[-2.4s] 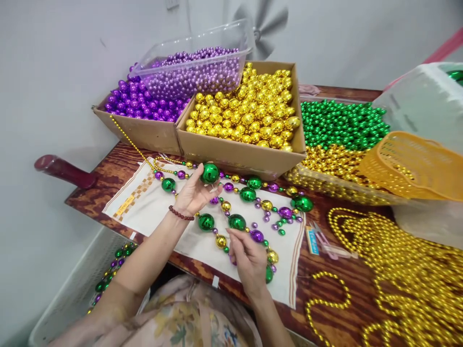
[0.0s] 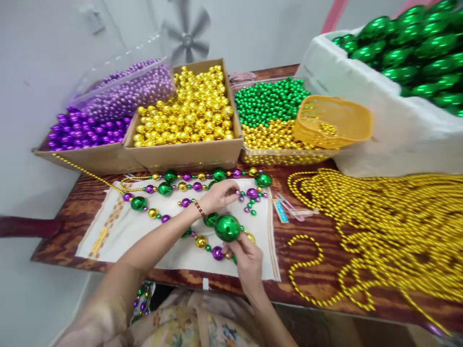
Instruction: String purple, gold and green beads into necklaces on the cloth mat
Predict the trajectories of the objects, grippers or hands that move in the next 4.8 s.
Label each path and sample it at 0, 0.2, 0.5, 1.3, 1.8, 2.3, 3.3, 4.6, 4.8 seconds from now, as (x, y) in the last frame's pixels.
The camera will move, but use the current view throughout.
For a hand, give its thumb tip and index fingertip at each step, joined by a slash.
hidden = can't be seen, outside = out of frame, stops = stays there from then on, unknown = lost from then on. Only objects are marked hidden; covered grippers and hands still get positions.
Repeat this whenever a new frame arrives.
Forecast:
large green bead: (228, 228) (216, 217) (205, 220) (204, 213) (210, 216) (204, 214) (192, 217) (185, 210) (187, 210)
small lilac bead: hidden hidden (181, 185) hidden hidden hidden (190, 204) (175, 197) (182, 197)
medium gold bead: hidden hidden hidden hidden hidden (170, 164) (164, 181) (169, 188) (177, 187)
long beading needle: (210, 198) (211, 197) (207, 197) (196, 194) hidden hidden hidden hidden hidden
purple, gold and green bead necklace: (201, 242) (196, 241) (193, 240) (195, 240) (197, 242) (196, 241) (191, 240) stops
left hand: (237, 196)/(238, 195) (199, 181)/(204, 179) (179, 183)/(183, 180) (193, 192)/(196, 182) (192, 135)/(183, 135) (167, 161)/(172, 153) (158, 176)/(165, 172) (164, 185)/(170, 178) (172, 184)/(178, 178)
right hand: (227, 237)/(224, 244) (221, 231)/(220, 238) (211, 233)/(211, 239) (209, 226)/(208, 230) (213, 227)/(212, 232) (209, 227)/(208, 230) (199, 228)/(198, 232) (190, 222)/(190, 224) (190, 220)/(194, 225)

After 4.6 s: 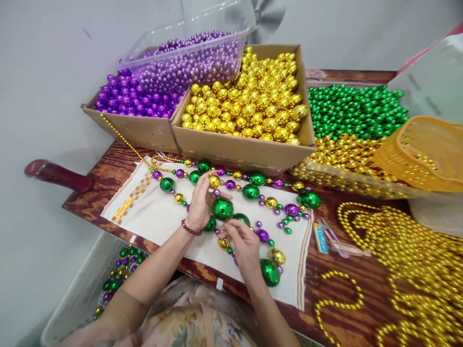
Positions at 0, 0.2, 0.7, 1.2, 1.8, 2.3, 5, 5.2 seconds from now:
small lilac bead: (217, 193) (222, 195) (242, 206) (239, 205) hidden hidden hidden hidden
medium gold bead: (214, 181) (221, 183) (257, 202) (254, 204) (250, 197) (222, 179) hidden hidden
long beading needle: hidden hidden hidden hidden (306, 176) (312, 146) hidden hidden
left hand: (211, 178)/(216, 171) (217, 178)/(221, 173) (262, 196)/(267, 202) (262, 201)/(263, 206) (255, 193)/(255, 197) (221, 180)/(221, 169) (335, 131)/(337, 132) (369, 117)/(369, 116)
right hand: (226, 224)/(224, 225) (226, 221)/(227, 227) (259, 190)/(256, 189) (266, 195)/(264, 195) (281, 180)/(274, 185) (282, 170)/(275, 175) unknown

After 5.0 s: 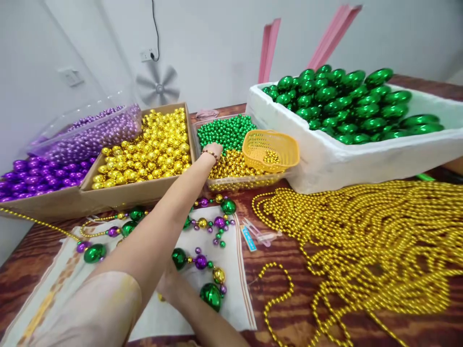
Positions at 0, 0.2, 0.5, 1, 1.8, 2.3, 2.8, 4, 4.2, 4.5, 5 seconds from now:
small green bead: hidden hidden (165, 165) (101, 225) (101, 228) (132, 239) hidden (109, 241) (110, 240) (109, 239) (109, 243)
long beading needle: hidden hidden hidden (124, 247) (115, 249) (118, 223) (120, 204) (251, 239) hidden hidden hidden
purple, gold and green bead necklace: (179, 259) (179, 259) (179, 259) (179, 259) (179, 259) (179, 259) (162, 290) (145, 277) (145, 277) (143, 277) (151, 276)
left hand: (216, 154)/(220, 153) (221, 143)/(224, 142) (159, 164)/(166, 161) (86, 225)/(90, 226) (85, 228)/(88, 227) (115, 235)/(123, 236) (120, 230)/(123, 231) (100, 234)/(103, 231) (103, 234)/(106, 232) (103, 236)/(107, 234) (99, 242)/(105, 242)

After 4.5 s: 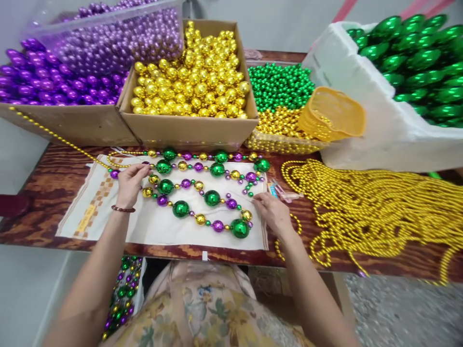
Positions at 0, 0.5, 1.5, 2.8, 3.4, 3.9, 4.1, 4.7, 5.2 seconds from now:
small green bead: (150, 173) (150, 176) (150, 183) stops
right hand: (259, 202)/(256, 203) (155, 173)/(152, 173) (166, 174)/(168, 181) (176, 176)/(178, 182) (174, 179)/(175, 185) (177, 177)/(178, 183) (176, 179)/(177, 185) (187, 179)/(187, 182) (188, 183)/(186, 186)

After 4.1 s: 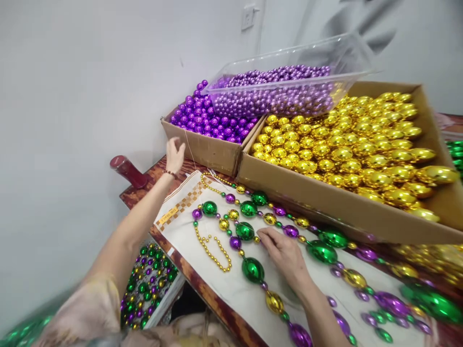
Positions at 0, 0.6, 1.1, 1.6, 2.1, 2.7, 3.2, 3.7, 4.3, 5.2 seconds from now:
purple, gold and green bead necklace: (252, 270) (252, 273) (251, 275) (252, 274) (254, 278) (254, 288) (254, 286) (253, 277) (255, 277) (249, 273)
left hand: (186, 145)/(182, 140) (201, 236)/(203, 232) (220, 267)/(225, 264) (217, 266)/(219, 259) (219, 255)/(215, 252) (224, 232)/(224, 228) (224, 230)/(224, 226) (215, 225)/(213, 225) (211, 232)/(205, 227) (197, 235)/(197, 237)
right hand: (261, 233)/(257, 238) (275, 241)/(269, 242) (271, 244)/(264, 243) (272, 244)/(266, 243) (272, 232)/(266, 231) (226, 218)/(222, 223) (208, 208)/(205, 214) (249, 211)/(243, 202) outside unknown

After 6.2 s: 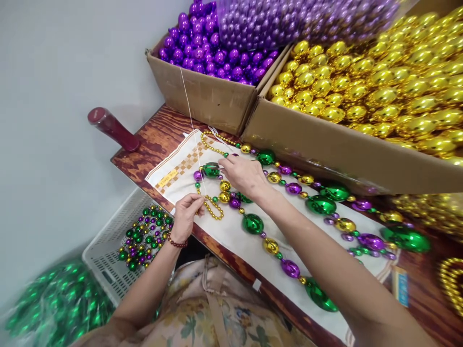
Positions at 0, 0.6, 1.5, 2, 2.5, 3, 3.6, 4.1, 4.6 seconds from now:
pink thread snips: (219, 162) (208, 164) (403, 286) (421, 305) stops
left hand: (203, 198)/(204, 201) (204, 197)/(204, 199) (220, 198)/(219, 199) (216, 190)/(214, 195) (208, 187)/(205, 190) (207, 189)/(208, 192) (209, 181)/(206, 181) (217, 187)/(213, 188) (206, 178)/(203, 178)
right hand: (223, 168)/(220, 167) (214, 165)/(213, 167) (401, 295)/(397, 290) (222, 192)/(216, 190) (216, 199)/(217, 205) (212, 193)/(208, 193) (219, 203)/(220, 209) (216, 194)/(211, 193) (224, 185)/(225, 191)

